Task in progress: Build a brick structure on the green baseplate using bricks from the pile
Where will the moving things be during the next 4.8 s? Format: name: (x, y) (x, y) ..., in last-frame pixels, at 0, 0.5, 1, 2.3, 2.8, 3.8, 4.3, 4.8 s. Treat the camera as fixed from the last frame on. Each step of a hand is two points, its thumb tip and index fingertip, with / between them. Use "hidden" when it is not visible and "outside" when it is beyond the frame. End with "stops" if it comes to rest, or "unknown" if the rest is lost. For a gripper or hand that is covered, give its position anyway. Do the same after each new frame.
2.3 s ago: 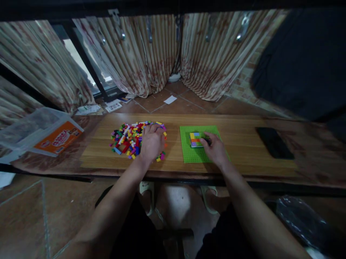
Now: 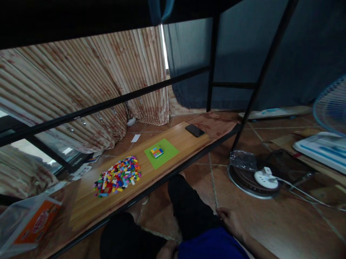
small purple and white brick: hidden hidden hidden hidden hidden hidden (135, 172) (144, 173)

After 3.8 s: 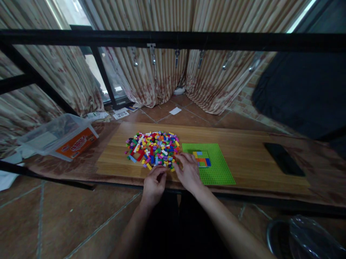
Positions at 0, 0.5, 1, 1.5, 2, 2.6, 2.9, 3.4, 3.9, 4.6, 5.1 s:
light blue long brick: hidden hidden hidden hidden hidden (158, 163) (159, 161) (184, 169) (199, 166) (197, 151) (197, 152)
small purple and white brick: hidden (175, 158) (185, 166) hidden hidden hidden hidden hidden hidden hidden hidden
left hand: (165, 174)/(168, 170) (165, 173)/(167, 169) (153, 163)/(153, 158) (161, 161)/(158, 155) (150, 162)/(151, 157) (150, 165)/(151, 159) (150, 165)/(151, 160) (186, 174)/(186, 171) (204, 170)/(200, 166) (192, 149)/(195, 150) (192, 150)/(194, 152)
right hand: (175, 163)/(175, 157) (175, 161)/(174, 161) (185, 168)/(183, 167) (172, 161)/(168, 156) (161, 162)/(162, 158) (160, 160)/(161, 158) (160, 158)/(161, 157) (186, 179)/(184, 181) (205, 175)/(202, 174) (202, 151)/(198, 150) (202, 151)/(199, 151)

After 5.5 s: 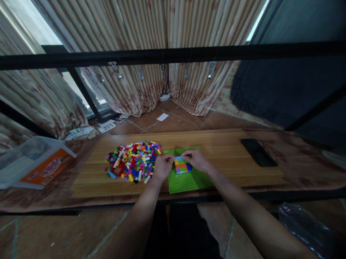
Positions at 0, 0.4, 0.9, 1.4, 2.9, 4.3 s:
white long brick: hidden hidden hidden hidden (139, 201) (148, 187)
red long brick: hidden hidden hidden hidden (134, 205) (144, 191)
left hand: (174, 158)/(177, 159) (161, 168)/(162, 163) (111, 187)/(111, 181) (117, 176)/(114, 169) (145, 202)/(147, 203) (144, 184)/(147, 187)
right hand: (183, 157)/(180, 158) (189, 154)/(186, 153) (147, 197)/(142, 198) (141, 181)/(139, 182) (142, 199)/(140, 200) (144, 182)/(143, 188)

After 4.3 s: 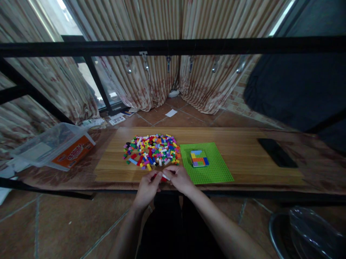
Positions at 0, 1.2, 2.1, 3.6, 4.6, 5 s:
white long brick: (166, 176) (162, 170) (194, 153) (193, 157) stops
red long brick: (163, 180) (164, 174) (195, 171) hidden hidden hidden
left hand: (164, 173)/(165, 177) (162, 171)/(162, 168) (194, 165)/(191, 157) (196, 170)/(196, 159) (196, 172)/(194, 161) (196, 173)/(193, 161)
right hand: (163, 172)/(161, 177) (167, 170)/(161, 168) (200, 154)/(196, 155) (195, 154)/(193, 157) stops

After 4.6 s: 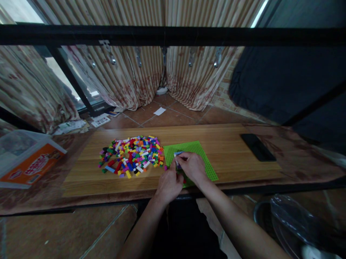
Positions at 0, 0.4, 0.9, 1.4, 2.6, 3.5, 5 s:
red long brick: hidden hidden (183, 179) (185, 182) (179, 159) stops
left hand: (180, 176)/(178, 163) (180, 176)/(178, 164) (179, 174)/(175, 161) (182, 176)/(178, 167) (175, 167)/(177, 158) (175, 169)/(176, 157) (150, 183)/(150, 172)
right hand: (177, 157)/(176, 160) (178, 156)/(176, 160) (179, 156)/(177, 161) (188, 188)/(182, 184) (183, 162)/(178, 160) (182, 160)/(177, 158) (191, 177)/(187, 175)

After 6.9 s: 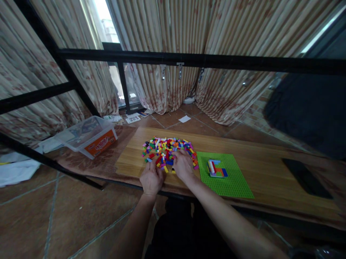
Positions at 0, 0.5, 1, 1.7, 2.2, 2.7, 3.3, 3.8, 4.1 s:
red brick: hidden hidden (183, 158) (224, 162) (219, 160) stops
right hand: (176, 158)/(170, 156) (170, 155)/(167, 155) (184, 160)/(179, 160) (227, 162)/(221, 164) (220, 161)/(219, 160) (228, 160)/(223, 163) (224, 160)/(221, 162) (221, 159)/(219, 162) (221, 158)/(218, 160)

